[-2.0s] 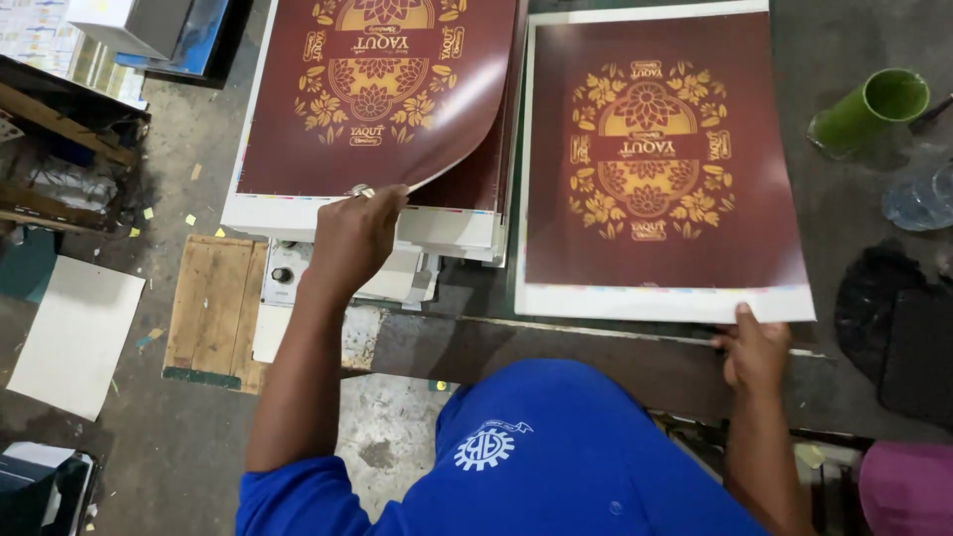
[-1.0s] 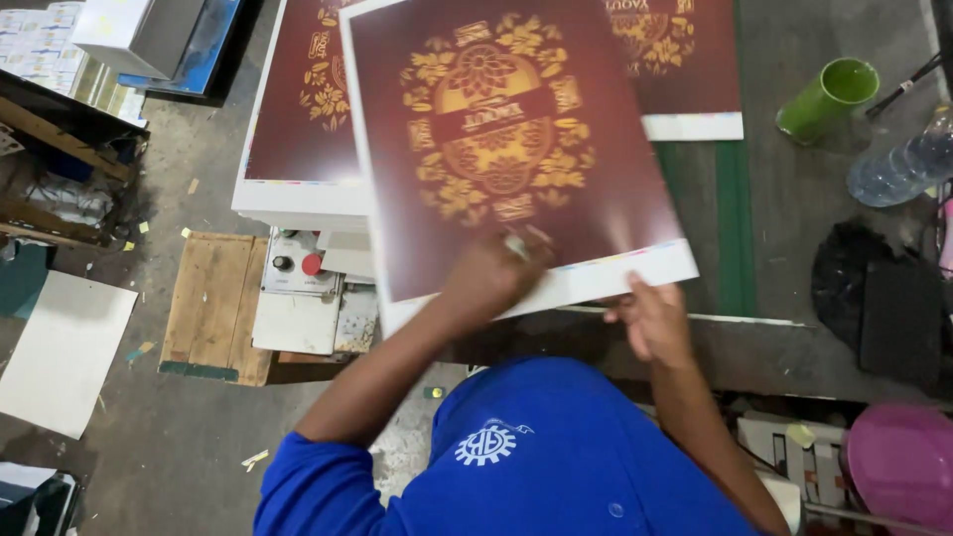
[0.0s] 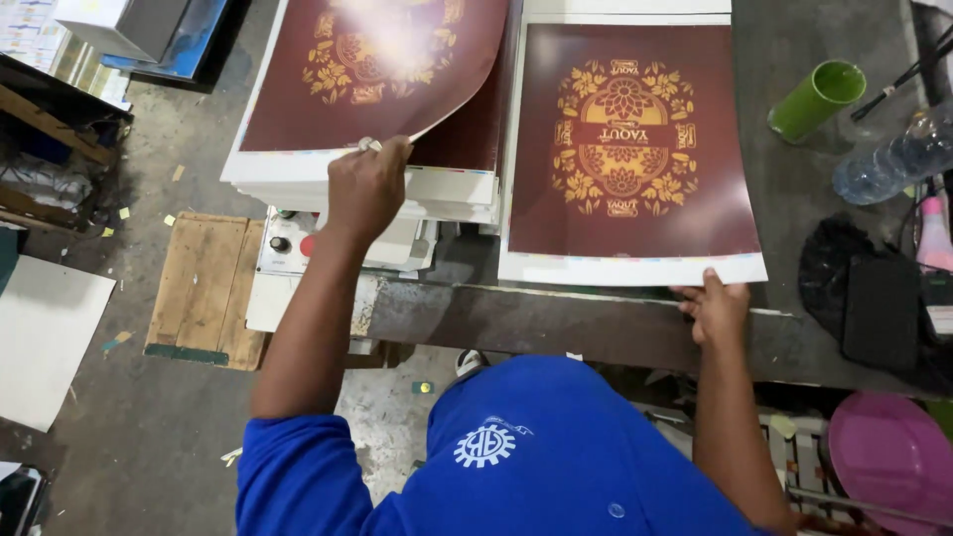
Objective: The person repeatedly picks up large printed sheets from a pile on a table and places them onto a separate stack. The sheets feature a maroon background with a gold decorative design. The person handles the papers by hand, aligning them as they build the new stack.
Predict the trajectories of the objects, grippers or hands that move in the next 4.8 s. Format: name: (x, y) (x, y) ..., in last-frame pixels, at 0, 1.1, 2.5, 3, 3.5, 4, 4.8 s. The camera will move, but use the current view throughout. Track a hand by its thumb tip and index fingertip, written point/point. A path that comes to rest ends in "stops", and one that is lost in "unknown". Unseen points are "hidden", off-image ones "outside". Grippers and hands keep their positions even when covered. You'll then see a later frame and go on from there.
maroon and gold printed sheet: (380, 37) (586, 136) (684, 106) (684, 106) (684, 106) hidden hidden
maroon and gold printed sheet: hidden (364, 16) (479, 78) (618, 140) (677, 139) (665, 114) (660, 14)
left hand: (402, 148)/(404, 150) (418, 203)/(409, 144) (464, 226)/(473, 208) (469, 396)/(460, 397) (498, 506)/(488, 492) (479, 464)/(469, 456) (477, 212)/(459, 155)
right hand: (707, 268)/(704, 260) (722, 329)/(731, 314) (642, 308)/(641, 290) (682, 303)/(681, 295) (768, 326)/(774, 316) (764, 329)/(767, 326) (688, 213)/(678, 211)

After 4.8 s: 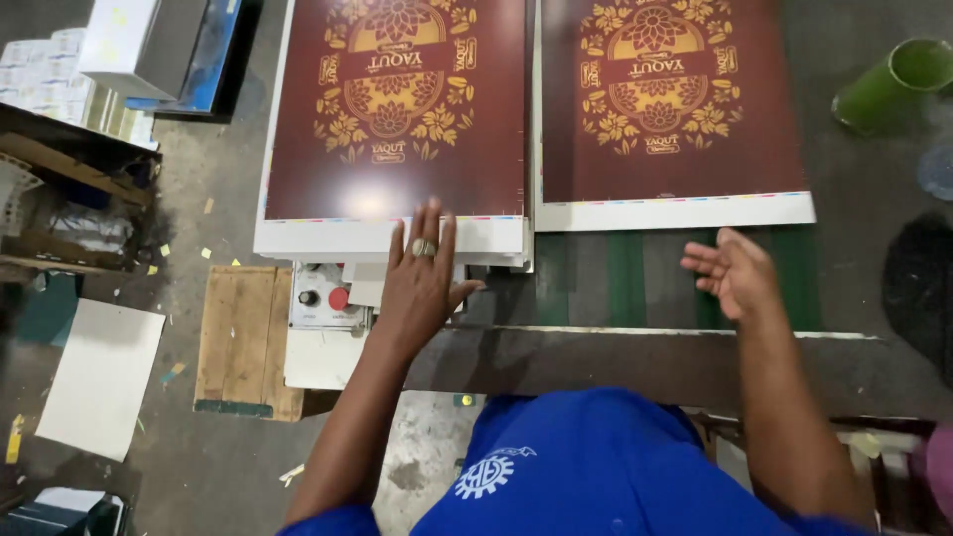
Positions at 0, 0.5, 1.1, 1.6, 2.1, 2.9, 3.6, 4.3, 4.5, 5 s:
maroon and gold printed sheet: (396, 63) (405, 59) (535, 151) (694, 169) (683, 81) (761, 73) hidden hidden hidden hidden
maroon and gold printed sheet: hidden hidden (369, 255) (369, 255) (357, 237) outside (678, 264) (729, 381) (729, 381) hidden
maroon and gold printed sheet: hidden hidden hidden hidden hidden (311, 119) (374, 102) (415, 268) (504, 332) (711, 240)
left hand: (480, 275)/(454, 218) (455, 225)/(446, 202) (564, 364)/(578, 333) (448, 240)/(424, 193) (410, 201)/(410, 194) (590, 388)/(593, 357) (436, 222)/(412, 187) (478, 298)/(477, 275) (583, 377)/(586, 345) (442, 229)/(413, 167)
right hand: (723, 236)/(712, 231) (628, 312)/(618, 288) (640, 318)/(640, 295) (799, 355)/(809, 342) (786, 211)/(787, 196) (626, 331)/(608, 320) (794, 344)/(800, 327) (668, 315)/(665, 285) (611, 364)/(598, 330) (825, 382)/(836, 364)

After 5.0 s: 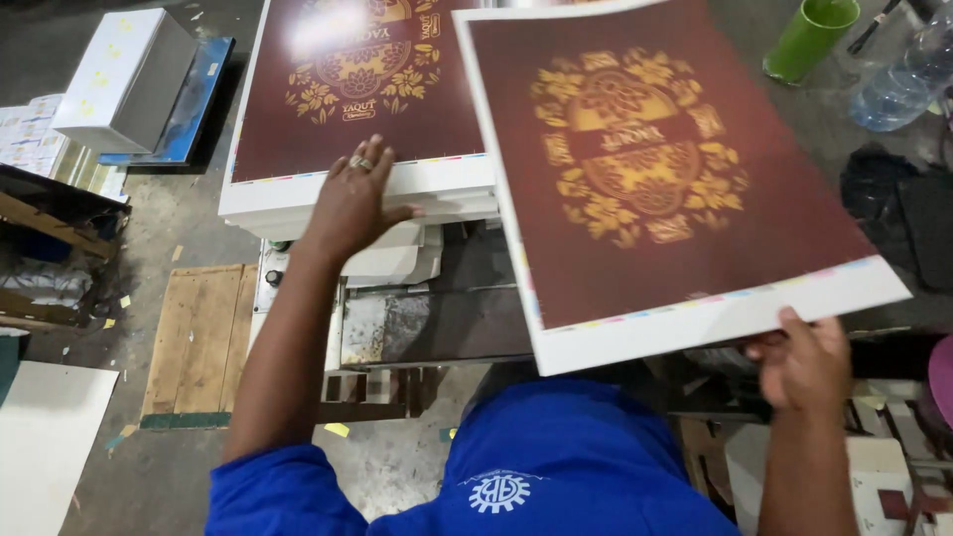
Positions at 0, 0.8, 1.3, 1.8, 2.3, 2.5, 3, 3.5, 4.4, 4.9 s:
maroon and gold printed sheet: (637, 141) (625, 124) (667, 60) (667, 60) (667, 60) hidden hidden hidden hidden hidden
maroon and gold printed sheet: (365, 42) (367, 51) (452, 115) (599, 147) (671, 200) (651, 188) (619, 111) (656, 56) (656, 56) hidden
maroon and gold printed sheet: hidden hidden (276, 79) (276, 79) (369, 70) (351, 75) (406, 102) (488, 131) (652, 186) (629, 149)
maroon and gold printed sheet: hidden hidden hidden hidden hidden hidden (254, 114) (254, 114) (354, 63) (371, 70)
left hand: (418, 205)/(388, 149) (354, 148)/(356, 155) (535, 306)/(533, 272) (427, 188)/(419, 190) (386, 168)/(386, 162) (359, 133)/(360, 149) (453, 240)/(453, 222) (583, 348)/(578, 303) (387, 151)/(386, 156) (403, 187)/(405, 179)
right hand: (785, 308)/(791, 291) (726, 244)/(726, 233) (604, 312)/(592, 281) (765, 319)/(767, 304) (817, 372)/(818, 363) (786, 353)/(785, 338) (728, 247)/(721, 241) (613, 309)/(599, 300) (807, 344)/(814, 325) (762, 283)/(768, 271)

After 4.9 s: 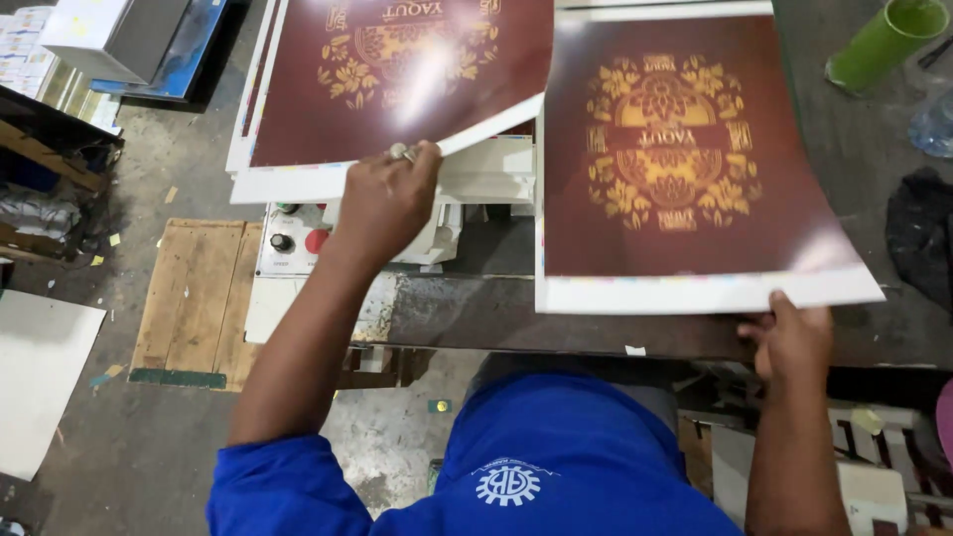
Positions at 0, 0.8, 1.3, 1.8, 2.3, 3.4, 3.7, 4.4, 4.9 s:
maroon and gold printed sheet: (667, 140) (702, 26) (702, 26) hidden hidden hidden hidden hidden hidden
maroon and gold printed sheet: (410, 27) (527, 116) (669, 171) (671, 180) (663, 9) (663, 9) (663, 9) hidden hidden
maroon and gold printed sheet: hidden (312, 39) (312, 39) (385, 30) (399, 9) (695, 194) (698, 196) (674, 101) (674, 101)
maroon and gold printed sheet: hidden hidden hidden hidden hidden (391, 6) (379, 13) (411, 54) (502, 100)
left hand: (426, 159)/(429, 151) (592, 349)/(591, 304) (450, 159)/(411, 105) (431, 154)/(414, 142) (413, 144)/(409, 137) (425, 186)/(417, 147) (380, 116)/(384, 116) (459, 227)/(460, 204) (583, 326)/(581, 283)
right hand: (778, 291)/(785, 278) (657, 312)/(645, 304) (798, 370)/(803, 359) (785, 357)/(789, 340) (782, 301)/(788, 284) (837, 403)/(836, 394) (829, 400)/(827, 390) (781, 302)/(798, 283) (631, 304)/(618, 289)

